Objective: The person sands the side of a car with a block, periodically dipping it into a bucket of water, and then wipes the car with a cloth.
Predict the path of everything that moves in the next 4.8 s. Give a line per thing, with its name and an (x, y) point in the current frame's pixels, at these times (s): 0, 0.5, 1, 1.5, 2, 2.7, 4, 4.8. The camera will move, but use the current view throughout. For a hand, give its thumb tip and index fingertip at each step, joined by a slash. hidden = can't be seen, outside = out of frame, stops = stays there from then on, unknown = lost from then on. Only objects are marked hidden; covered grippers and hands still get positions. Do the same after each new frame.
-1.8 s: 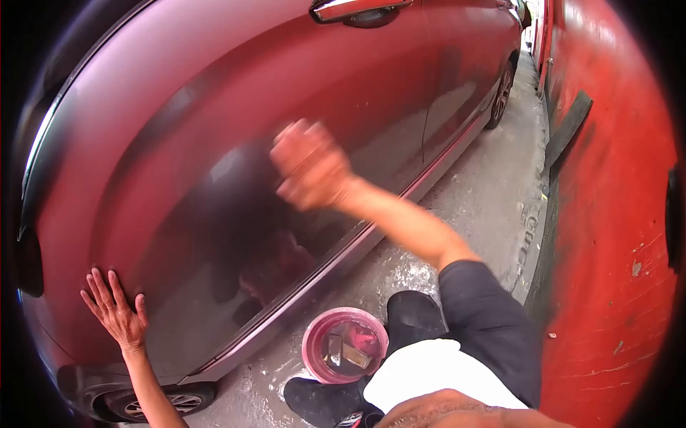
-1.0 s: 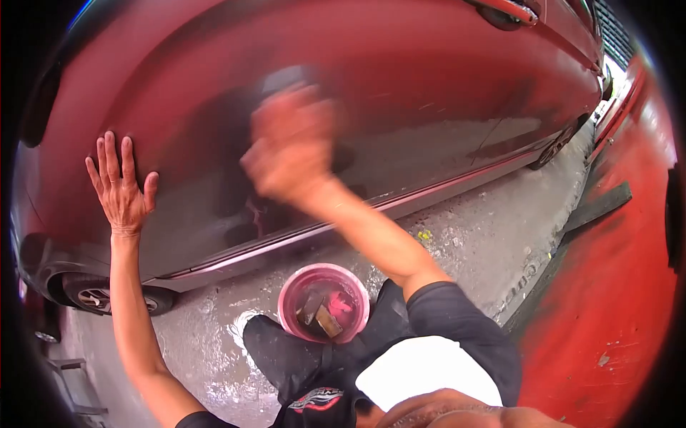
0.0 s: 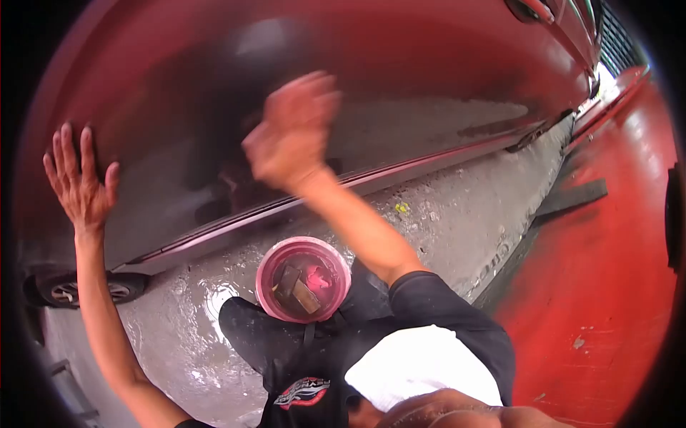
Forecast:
dark sanding block: (289, 118) (287, 158) (400, 121) (470, 72) (471, 44) (484, 81) (471, 80) outside
left hand: (112, 154)/(86, 121) (112, 157)/(90, 123) (114, 160)/(88, 124) (135, 170)/(94, 129) (135, 172)/(95, 134) (129, 173)/(96, 136) (124, 163)/(88, 133) (117, 160)/(81, 134)
right hand: (344, 81)/(377, 70) (309, 136)/(340, 116) (405, 114)/(435, 100) (453, 62)/(479, 49) (450, 44)/(474, 24) (491, 69)/(510, 75) (465, 55)/(470, 58) unknown

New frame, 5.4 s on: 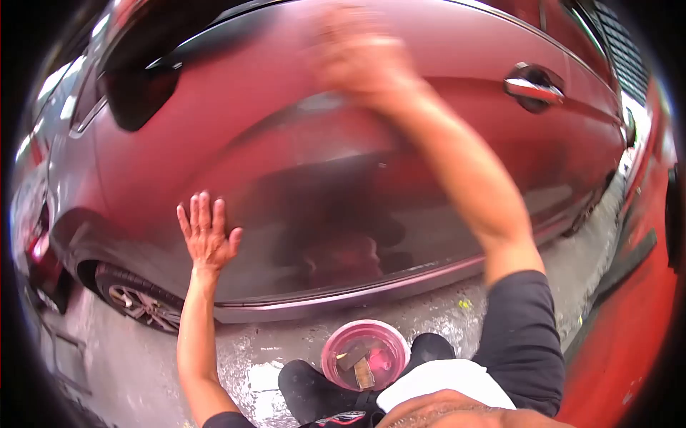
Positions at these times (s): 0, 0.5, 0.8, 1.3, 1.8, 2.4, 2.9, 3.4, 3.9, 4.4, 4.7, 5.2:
dark sanding block: (345, 37) (232, 55) (215, 63) (231, 52) (266, 50) (311, 50) (312, 52) stops
left hand: (234, 221)/(214, 192) (238, 220)/(218, 192) (239, 219)/(218, 191) (235, 222)/(219, 194) (235, 222)/(218, 195) (343, 341)/(335, 326) (355, 370)/(346, 366) stops
right hand: (332, 65)/(328, 50) (205, 72)/(215, 31) (199, 90)/(193, 53) (217, 61)/(212, 28) (419, 25)/(430, 3) (297, 60)/(302, 23) (299, 59)/(304, 22) (294, 61)/(303, 23) (296, 61)/(306, 24) (295, 63)/(309, 24) stops

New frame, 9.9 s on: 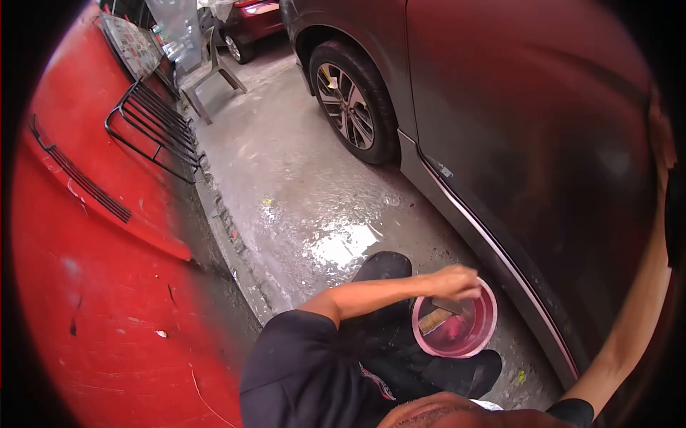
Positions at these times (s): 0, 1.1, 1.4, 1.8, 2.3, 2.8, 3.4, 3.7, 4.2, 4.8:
left hand: (476, 293)/(471, 287) (438, 306)/(447, 292) unknown

